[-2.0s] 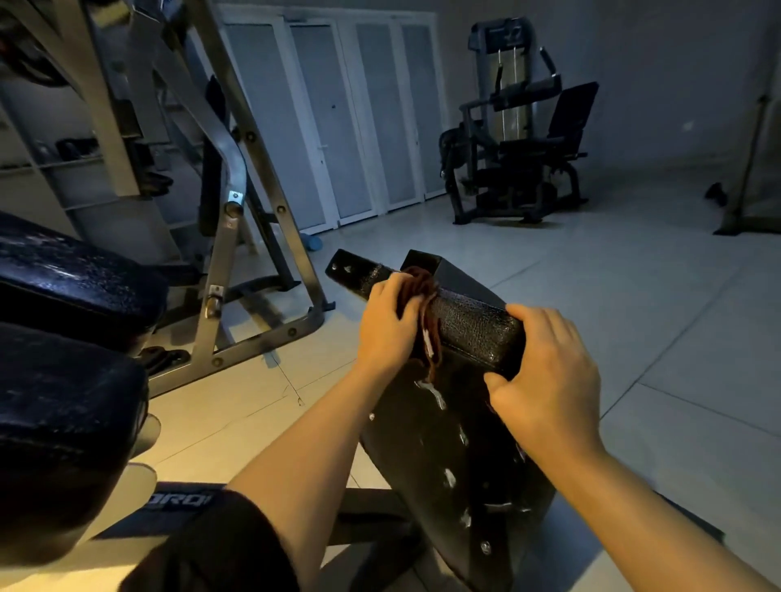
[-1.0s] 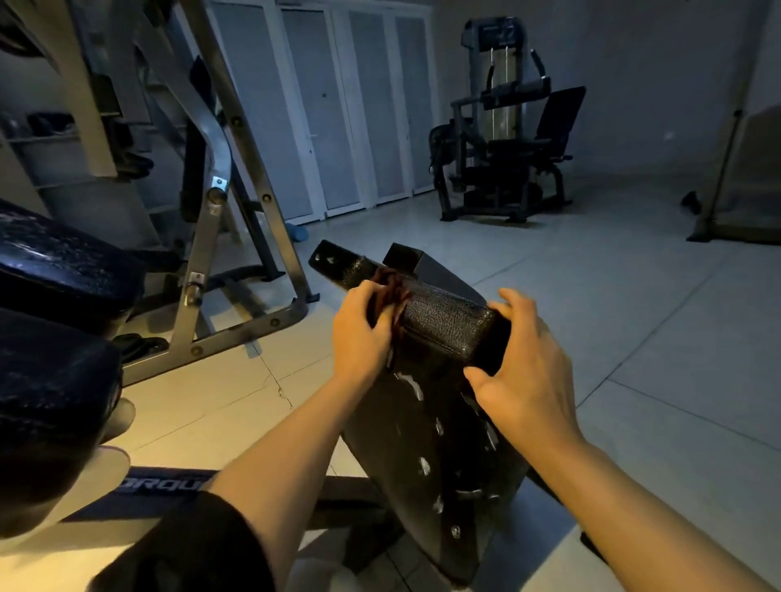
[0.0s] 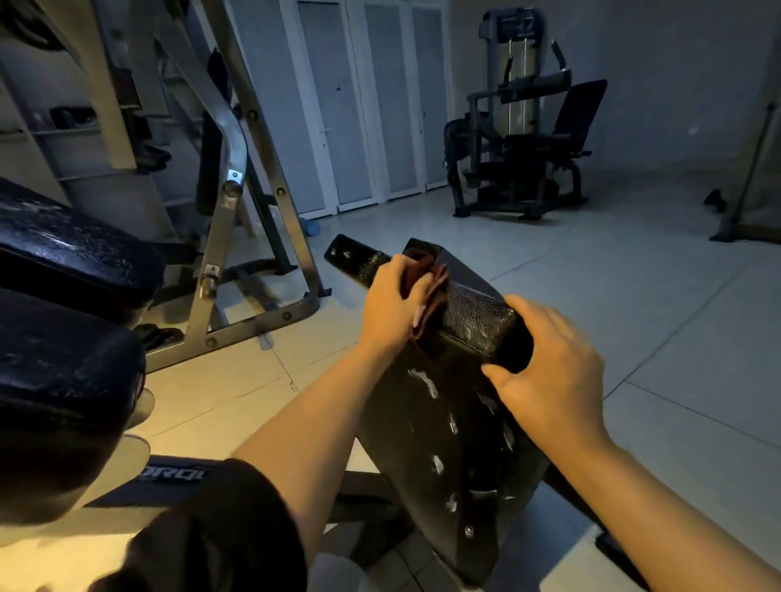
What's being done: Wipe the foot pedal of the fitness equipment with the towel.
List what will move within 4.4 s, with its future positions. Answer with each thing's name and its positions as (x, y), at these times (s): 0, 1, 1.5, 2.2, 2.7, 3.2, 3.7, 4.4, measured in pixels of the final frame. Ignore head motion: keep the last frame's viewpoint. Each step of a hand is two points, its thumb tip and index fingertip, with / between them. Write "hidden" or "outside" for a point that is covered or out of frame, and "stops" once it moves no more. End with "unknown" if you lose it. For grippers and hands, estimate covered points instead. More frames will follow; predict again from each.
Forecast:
dark red towel: (425, 288) (462, 266) (419, 255) (473, 287) (437, 284) (458, 277) (444, 297) (390, 297)
left hand: (426, 277)/(425, 274) (463, 282)/(468, 267) (415, 276)/(422, 259) (474, 321)/(485, 298) (469, 307)/(479, 281) (456, 300)/(462, 276) (456, 311)/(456, 289) (396, 306)/(388, 288)

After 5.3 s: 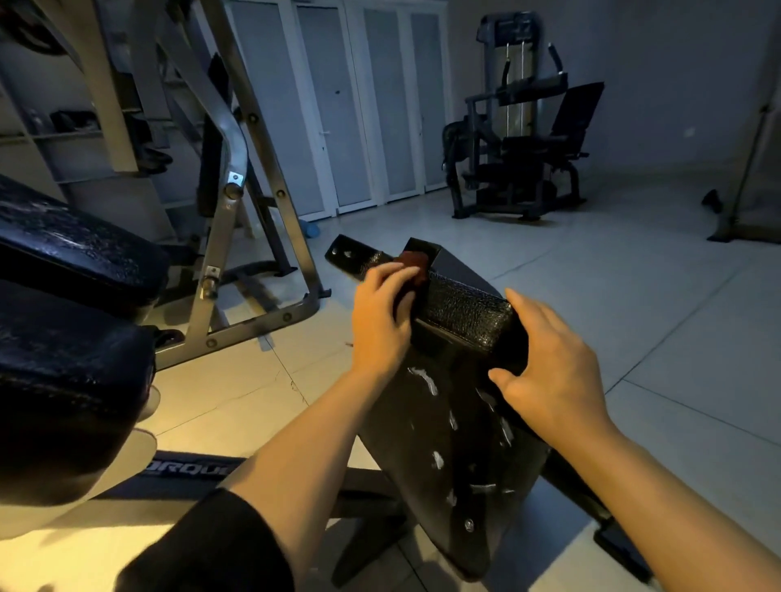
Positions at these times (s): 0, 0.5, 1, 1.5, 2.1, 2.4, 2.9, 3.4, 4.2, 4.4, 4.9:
dark red towel: (411, 267) (537, 295) (576, 352) (564, 392) (516, 334) (564, 358) (547, 314) (580, 371) (558, 336) (565, 368) (539, 346)
left hand: (403, 288)/(404, 265) (539, 317)/(521, 273) (496, 390)/(496, 337) (496, 424)/(490, 344) (508, 421)/(491, 342) (501, 426)/(491, 342) (507, 430)/(486, 343) (508, 440)/(489, 346) (514, 437)/(489, 345) stops
right hand: (486, 367)/(508, 281) (549, 319)/(547, 271) (584, 339)/(590, 297) (591, 372)/(595, 358) (518, 334)/(521, 311) (568, 343)/(577, 327) (533, 326)/(546, 295) (572, 353)/(586, 328) (561, 362)/(560, 329) (564, 371)/(566, 346) (544, 342)/(541, 332)

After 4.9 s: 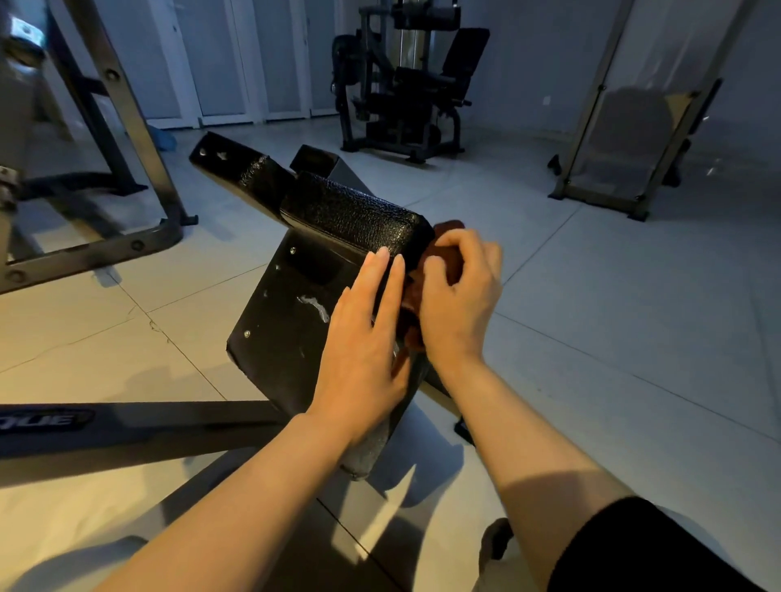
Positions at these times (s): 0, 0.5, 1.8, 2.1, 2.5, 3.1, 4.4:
dark red towel: (437, 262) (443, 289) (362, 337) (320, 295) (341, 277) (311, 251) (362, 303)
left hand: (410, 348)/(390, 261) (408, 350)/(392, 261) (370, 353)/(350, 314) (330, 304)/(292, 285) (345, 287)/(332, 269) (321, 267)/(297, 248) (397, 303)/(381, 282)
right hand: (442, 258)/(440, 248) (443, 289)/(441, 273) (360, 340)/(355, 309) (385, 322)/(360, 276) (394, 320)/(367, 262) (390, 322)/(383, 299) (400, 318)/(399, 303)

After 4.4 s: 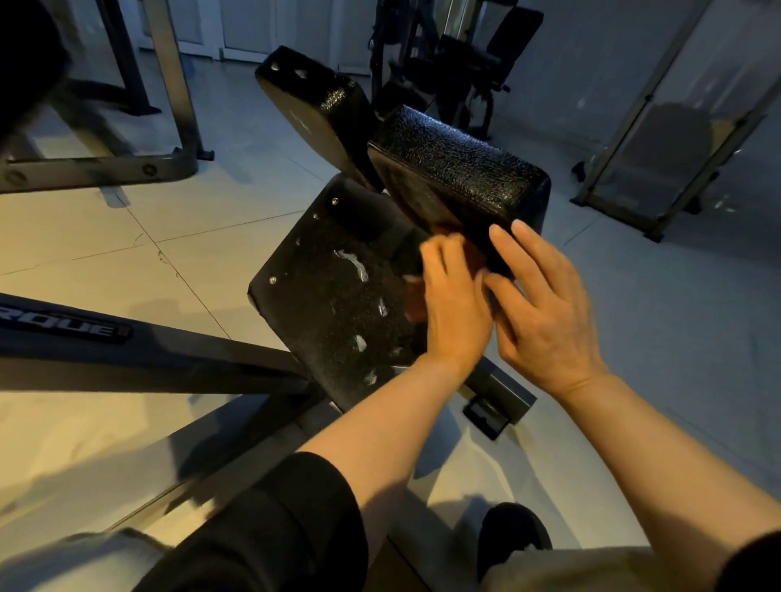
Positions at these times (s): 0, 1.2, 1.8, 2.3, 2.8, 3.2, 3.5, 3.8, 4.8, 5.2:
dark red towel: (439, 262) (451, 236) (399, 278) (448, 277) (399, 216) (393, 183) (398, 228) (385, 262) (445, 326) (425, 280)
left hand: (478, 268)/(466, 243) (475, 256)/(463, 230) (428, 264)/(423, 236) (430, 266)/(417, 242) (402, 231)/(380, 204) (392, 209)/(376, 180) (390, 226)/(376, 202) (421, 248)/(412, 221) (470, 284)/(460, 240) (425, 247)/(414, 227)
right hand: (495, 282)/(492, 267) (511, 280)/(512, 284) (496, 277)/(500, 277) (497, 275)/(501, 277) (494, 281)/(500, 281) (489, 281)/(496, 283) (489, 280)/(496, 283) (492, 287)/(496, 283) (465, 294)/(468, 268) (393, 319)/(449, 228)

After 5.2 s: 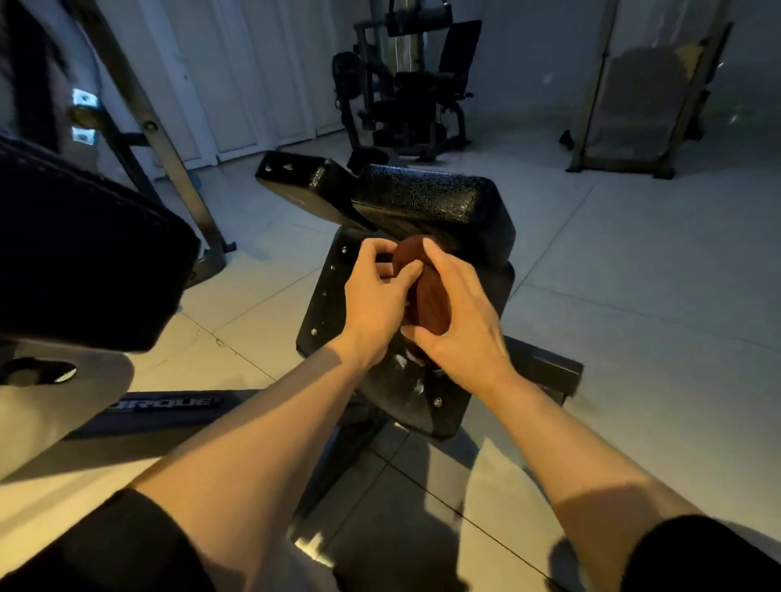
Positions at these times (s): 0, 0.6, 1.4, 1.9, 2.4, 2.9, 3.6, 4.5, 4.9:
dark red towel: (422, 286) (429, 277) (406, 247) (390, 232) (380, 234) (401, 266) (398, 263) (414, 267) (404, 261)
left hand: (414, 261)/(402, 249) (408, 271)/(419, 268) (386, 272)/(386, 223) (366, 260)/(365, 208) (345, 265)/(348, 211) (358, 276)/(360, 228) (390, 265)/(391, 243) (376, 261)/(378, 217) (364, 263)/(370, 218)
right hand: (407, 322)/(425, 242) (415, 296)/(421, 265) (398, 266)/(395, 263) (388, 240)/(387, 245) (382, 244)/(381, 245) (401, 277)/(403, 264) (385, 293)/(397, 251) (425, 278)/(421, 256) (413, 270)/(414, 251)

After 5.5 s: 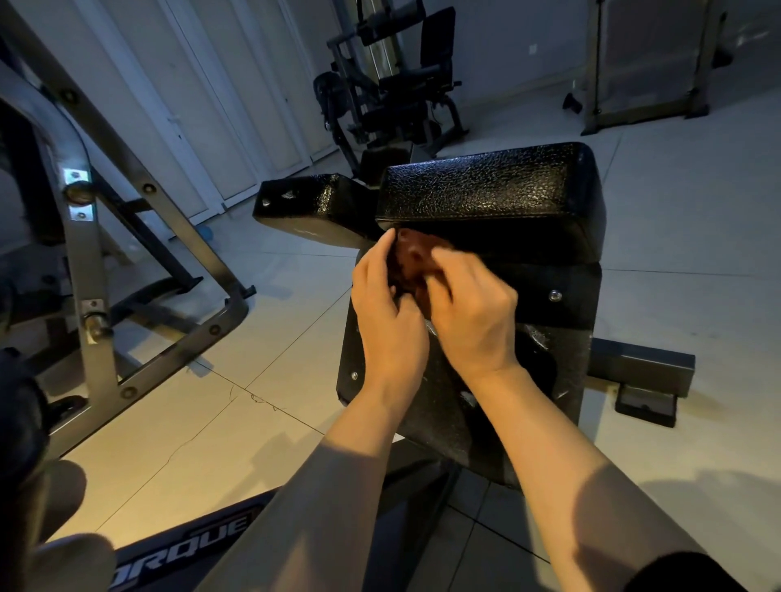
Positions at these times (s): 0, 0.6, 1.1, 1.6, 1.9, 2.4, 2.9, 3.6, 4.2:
dark red towel: (415, 258) (473, 303) (434, 313) (465, 264) (490, 290) (504, 292) (461, 302) (473, 278) (544, 300)
left hand: (406, 301)/(395, 236) (427, 302)/(410, 243) (431, 306)/(420, 286) (481, 260)/(462, 243) (496, 283)/(489, 268) (509, 293)/(494, 282) (471, 285)/(444, 272) (534, 286)/(513, 270) (554, 284)/(521, 275)
right hand: (436, 268)/(435, 256) (492, 282)/(503, 286) (454, 310)/(446, 279) (534, 291)/(547, 255) (530, 290)/(545, 256) (537, 290)/(548, 262) (539, 291)/(557, 265) (562, 289)/(571, 268) (551, 327)/(598, 276)

